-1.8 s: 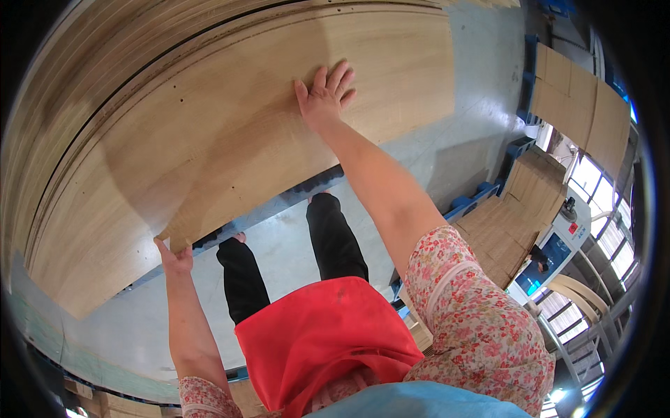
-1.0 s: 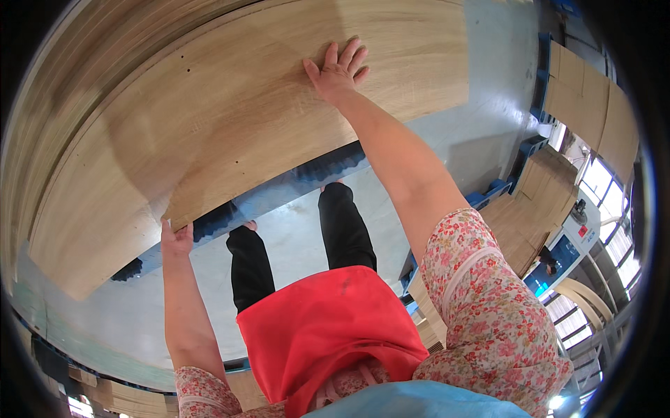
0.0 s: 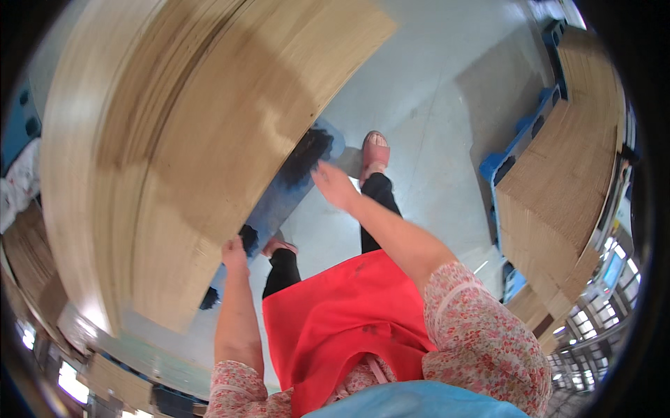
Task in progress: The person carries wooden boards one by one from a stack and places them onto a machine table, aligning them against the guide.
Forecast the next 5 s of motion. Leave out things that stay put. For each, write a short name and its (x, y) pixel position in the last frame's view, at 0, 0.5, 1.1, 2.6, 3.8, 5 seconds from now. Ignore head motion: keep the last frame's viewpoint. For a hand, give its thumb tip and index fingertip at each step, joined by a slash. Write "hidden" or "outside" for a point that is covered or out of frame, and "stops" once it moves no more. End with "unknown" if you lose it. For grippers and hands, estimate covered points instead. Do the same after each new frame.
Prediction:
long light oak board: (225, 146) (225, 146) (225, 146) (242, 165) (243, 165) (258, 173)
left hand: (237, 235)/(235, 240) (329, 178)/(309, 170) (332, 57)/(314, 38) (317, 21)/(313, 6) outside outside
right hand: (311, 174)/(316, 161) (385, 212)/(379, 209) (415, 78)/(402, 90) (381, 41)/(367, 53) (385, 51)/(374, 61) unknown

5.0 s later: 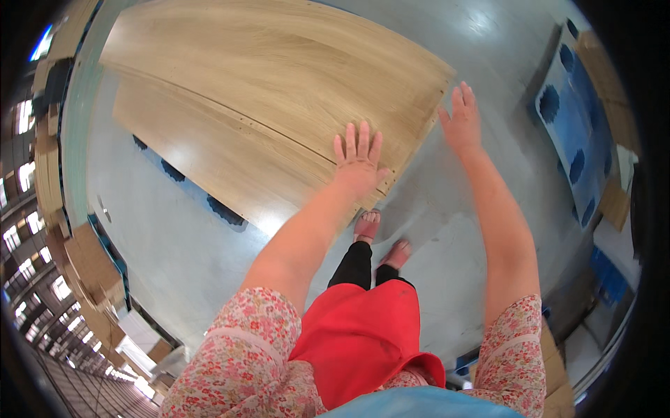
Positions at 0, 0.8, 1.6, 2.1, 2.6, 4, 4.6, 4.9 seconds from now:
long light oak board: (272, 68) (300, 114) (282, 172) (269, 183) (269, 186) (337, 239) (367, 272) (368, 216)
left hand: (387, 171)/(378, 133) (388, 208)/(377, 179) (270, 265)/(277, 268) (272, 261)/(279, 264) (268, 263)/(277, 266) (276, 349)/(286, 355) (278, 409)/(288, 414) (264, 397)/(275, 399)
right hand: (444, 107)/(456, 90) (441, 122)/(446, 107) (381, 218)/(381, 215) (371, 201)/(375, 199) (371, 192)/(370, 193) (407, 195)/(399, 188) (487, 205)/(465, 208) (497, 199)/(469, 194)

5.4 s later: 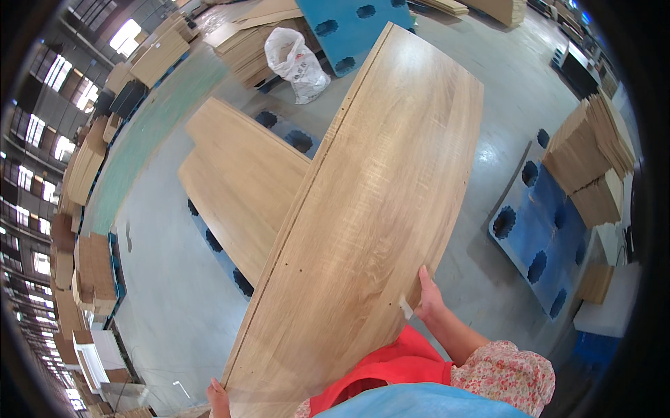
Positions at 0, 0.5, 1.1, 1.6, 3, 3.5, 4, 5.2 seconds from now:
long light oak board: (345, 251) (338, 277) (417, 250) (486, 202) hidden hidden hidden hidden
left hand: (212, 379)/(219, 388) (187, 321)/(191, 330) (225, 200)/(226, 199) (275, 90)/(276, 99) unknown
right hand: (423, 268)/(410, 267) (454, 258)/(437, 256) (477, 316)/(470, 302) (507, 340)/(507, 318) unknown

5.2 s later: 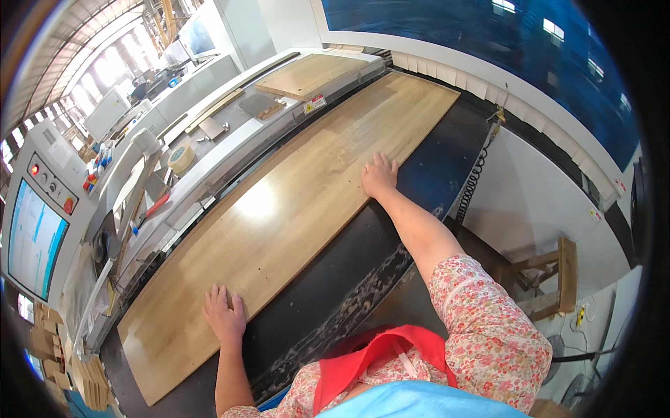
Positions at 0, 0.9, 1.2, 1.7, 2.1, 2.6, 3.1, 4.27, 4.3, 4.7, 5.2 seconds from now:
long light oak board: (277, 214) (288, 208) (286, 224) (242, 216) (240, 243) (241, 229) (281, 203) (397, 112) stops
left hand: (236, 298)/(223, 289) (225, 258)/(223, 264) (224, 262)/(218, 261) (190, 331)/(162, 331) (206, 332)/(178, 329) (204, 331)/(176, 326) (237, 321)/(211, 329) (340, 269)/(319, 280) stops
right hand: (365, 169)/(368, 166) (360, 150)/(369, 134) (376, 154)/(384, 143) (375, 120)/(389, 117) (381, 127)/(400, 120) (378, 133)/(393, 124) (370, 140)/(382, 128) (427, 157)/(424, 149) stops

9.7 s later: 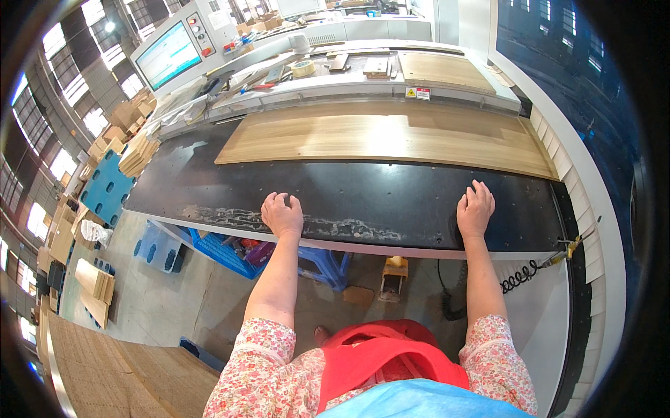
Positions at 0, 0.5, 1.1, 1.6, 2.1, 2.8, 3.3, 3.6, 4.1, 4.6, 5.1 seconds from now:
long light oak board: (398, 134) (398, 134) (398, 134) (398, 134) (398, 134) (302, 130) (357, 163) (357, 197) (344, 209) (331, 216) (197, 222)
left hand: (292, 198)/(285, 196) (293, 198)/(286, 196) (293, 199)/(287, 196) (297, 195)/(292, 194) (302, 196)/(296, 195) (294, 199)/(289, 197) (293, 197)/(286, 193) (294, 207)/(281, 196) (295, 209)/(279, 197) (310, 242)/(290, 225) (208, 241)/(212, 245)
right hand: (466, 197)/(469, 190) (465, 198)/(469, 190) (466, 198)/(469, 191) (469, 196)/(471, 189) (468, 195)/(471, 186) (366, 155)/(370, 147) (336, 213)/(337, 207) (327, 266)/(325, 258) (393, 302)/(393, 297) (406, 245)/(401, 229) (335, 164)/(341, 152)

